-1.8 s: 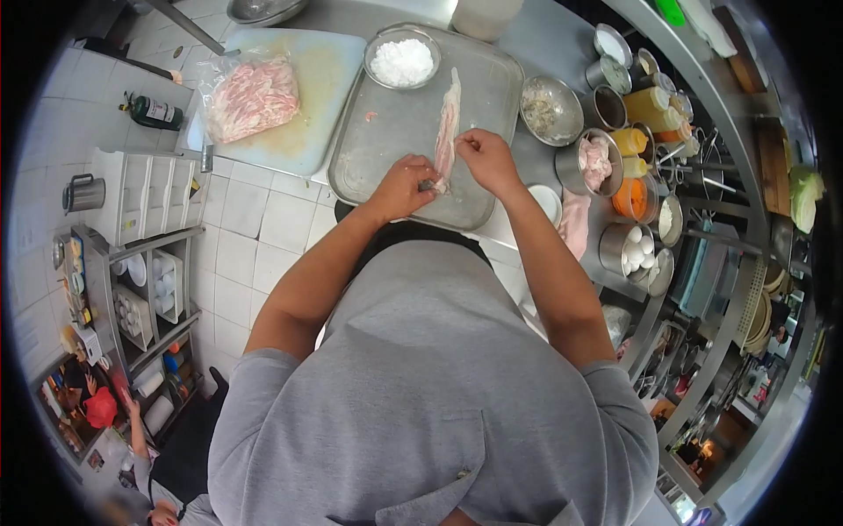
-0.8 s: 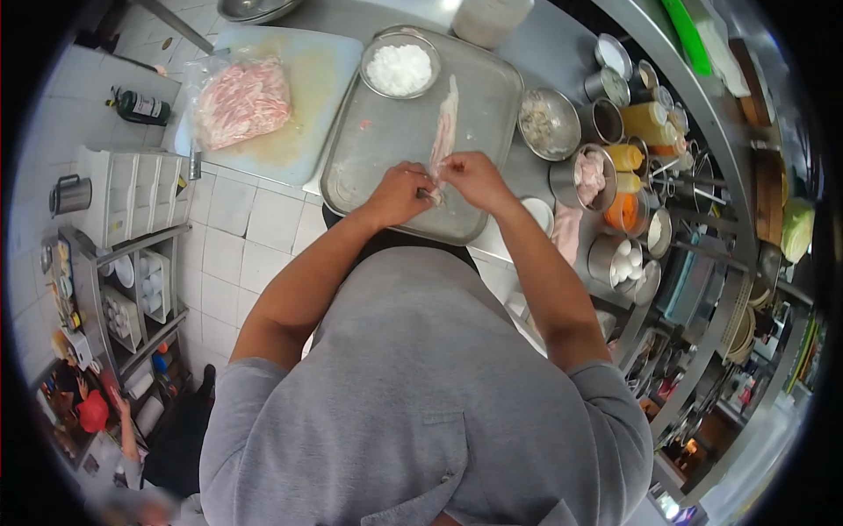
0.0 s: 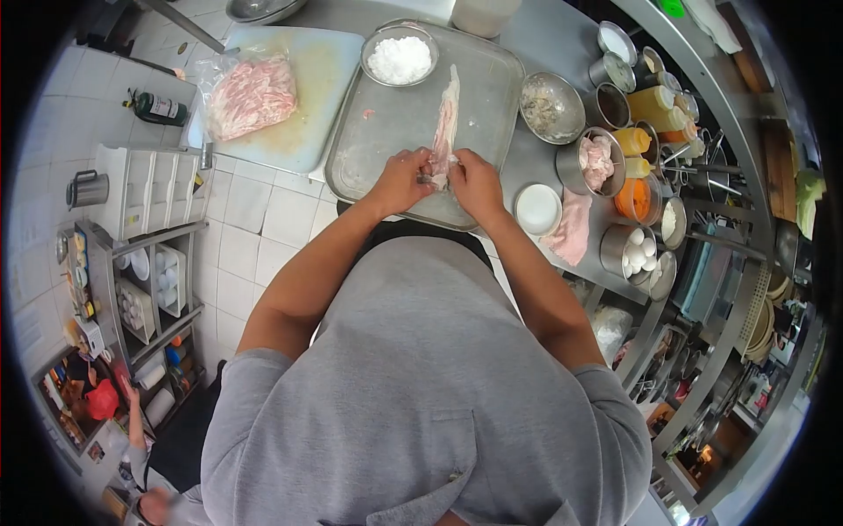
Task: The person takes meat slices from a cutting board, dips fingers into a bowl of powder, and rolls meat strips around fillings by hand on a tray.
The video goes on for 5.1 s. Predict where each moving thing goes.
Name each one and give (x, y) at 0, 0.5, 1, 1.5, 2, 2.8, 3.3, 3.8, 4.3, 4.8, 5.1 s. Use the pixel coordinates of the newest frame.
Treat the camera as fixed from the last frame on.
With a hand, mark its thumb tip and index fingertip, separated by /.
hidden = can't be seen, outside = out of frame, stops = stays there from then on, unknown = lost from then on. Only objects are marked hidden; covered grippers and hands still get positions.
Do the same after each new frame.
left hand: (431, 187)/(434, 162) (429, 190)/(432, 170) (431, 195)/(437, 179) (427, 192)/(426, 182) (438, 192)/(435, 180) (436, 177)/(444, 159) (432, 169)/(441, 157) (431, 168)/(437, 159) (436, 168)/(434, 158) (434, 163)/(441, 148) (439, 158)/(445, 144)
right hand: (452, 169)/(453, 160) (441, 192)/(440, 174) (436, 193)/(440, 173) (433, 189)/(439, 179) (439, 187)/(441, 171) (445, 179)/(446, 161) (457, 132)/(458, 116) (404, 68)/(406, 67) (448, 167)/(446, 159) (450, 166)/(449, 152) (452, 164)/(454, 148)

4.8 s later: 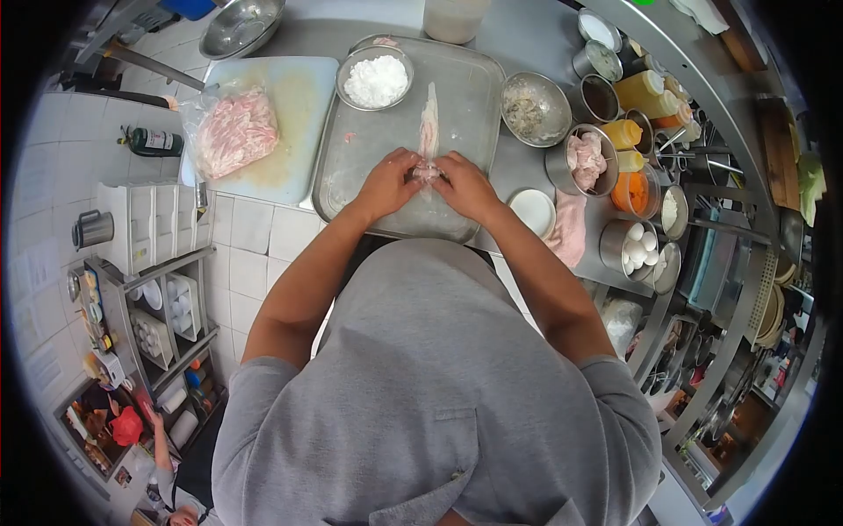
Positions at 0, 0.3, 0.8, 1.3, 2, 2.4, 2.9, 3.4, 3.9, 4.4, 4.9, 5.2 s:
thin pink meat strip (roll): (428, 142) (428, 141) (428, 141) (425, 150) (423, 167) (423, 170) (425, 165) (423, 174) (423, 170) (425, 175) (424, 176) (421, 166)
left hand: (417, 183)/(423, 166) (422, 177)/(426, 162) (417, 177)/(425, 166) (417, 183)/(421, 167) (415, 195)/(420, 173) (414, 195)/(413, 182) (417, 183)/(419, 169) (416, 189)/(419, 173) (418, 180)/(418, 164) (416, 176)/(415, 164) (415, 175)/(416, 165) (413, 171)/(416, 157)
right hand: (434, 183)/(432, 170) (436, 181)/(437, 165) (426, 198)/(431, 192) (434, 154)/(438, 150) (427, 193)/(426, 176) (424, 200)/(428, 178) (427, 192)/(429, 175) (427, 188)/(429, 177) (428, 182)/(431, 168) (427, 190)/(431, 170) (425, 191)/(428, 168) (425, 182)/(427, 162)

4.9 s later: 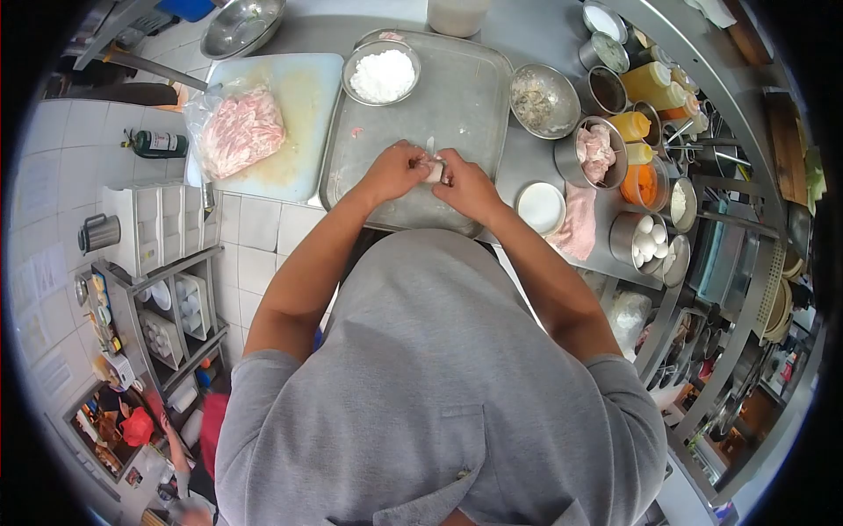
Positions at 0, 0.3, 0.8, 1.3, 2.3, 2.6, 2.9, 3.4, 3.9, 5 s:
thin pink meat strip (roll): (433, 171) (430, 161) (430, 146) (426, 131) (386, 158) (390, 160) (403, 159) stops
left hand: (425, 169)/(425, 159) (423, 166)/(424, 151) (422, 147)/(419, 137) (417, 131)/(413, 120) (386, 172)/(383, 145) (391, 171)/(387, 146) (402, 173)/(400, 147) stops
right hand: (435, 185)/(437, 162) (435, 177)/(436, 157) (436, 161)/(438, 141) (425, 145)/(428, 143) (464, 60)/(478, 57) (447, 89)/(456, 81) (423, 129)/(424, 121) (417, 138)/(418, 133) (408, 145)/(410, 142) (414, 143)/(416, 140)

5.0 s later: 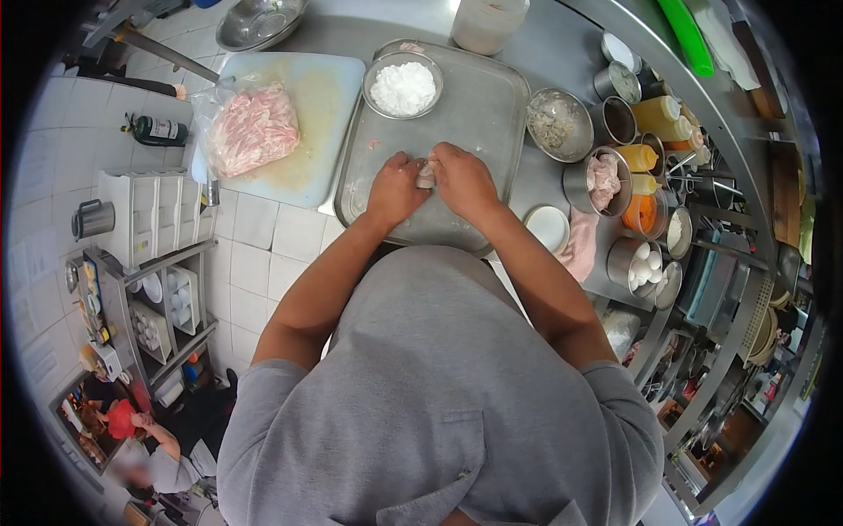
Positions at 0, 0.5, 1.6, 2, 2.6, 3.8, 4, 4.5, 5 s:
thin pink meat strip (roll): (425, 175) (422, 177) (620, 161) hidden hidden hidden hidden hidden hidden
left hand: (424, 189)/(424, 165) (424, 187)/(425, 164) (616, 172)/(630, 143) (501, 181)/(505, 169) (231, 178)/(231, 169) (221, 129)/(222, 120) (230, 121)/(227, 115) (225, 106)/(229, 99) (211, 112)/(220, 101)
right hand: (436, 162)/(437, 159) (427, 172)/(430, 169) (564, 264)/(564, 256) (549, 259)/(549, 252) (272, 137)/(280, 129) (267, 133)/(262, 124) (266, 132)/(260, 123) (268, 135)/(262, 124) (270, 130)/(272, 119)

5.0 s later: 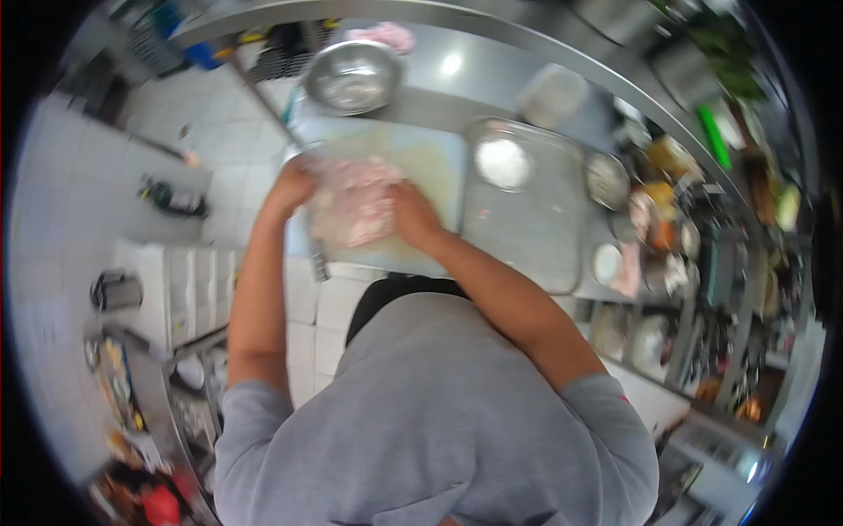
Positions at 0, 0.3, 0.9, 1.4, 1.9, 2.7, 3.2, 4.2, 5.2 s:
clear plastic bag of sliced meat: (354, 203) (371, 199) (374, 200) (380, 201) (386, 206) (375, 200) (393, 201) (391, 202) (364, 215)
left hand: (320, 177)/(325, 166) (317, 185)/(313, 185) (323, 167)/(323, 160) (339, 174)/(336, 173) (345, 169)/(343, 158) (328, 183)/(330, 174) (358, 169)/(354, 153) (334, 186)/(337, 170) (240, 210)/(259, 184)

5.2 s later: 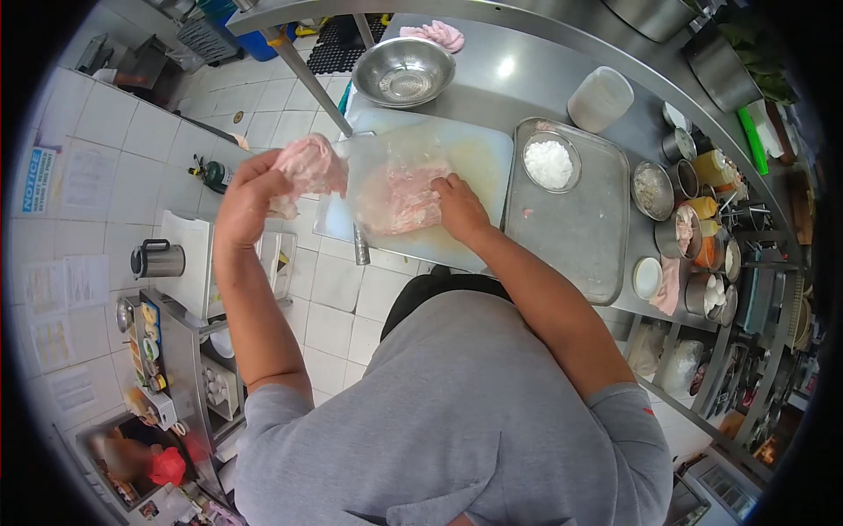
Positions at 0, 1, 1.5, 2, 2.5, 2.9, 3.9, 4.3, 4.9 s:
clear plastic bag of sliced meat: (402, 196) (363, 210) stops
thin pink meat slice: (310, 166) (384, 192) (374, 162) (379, 143) (415, 173) (436, 189) (418, 187) (410, 157) (449, 94)
left hand: (285, 182)/(306, 161) (377, 189)/(385, 187) (370, 148)/(369, 152) (361, 112)/(367, 127) (386, 166)/(374, 148) (423, 191)/(425, 181) (409, 185)/(407, 183) (389, 195)/(389, 187) (406, 141)/(404, 128)
right hand: (449, 203)/(435, 187) (429, 191)/(426, 185) (425, 182)/(422, 174) (404, 177)/(405, 173) (438, 170)/(436, 180) (446, 178)/(441, 187) (422, 184)/(421, 192) (438, 140)/(433, 145) (487, 63)/(477, 69)

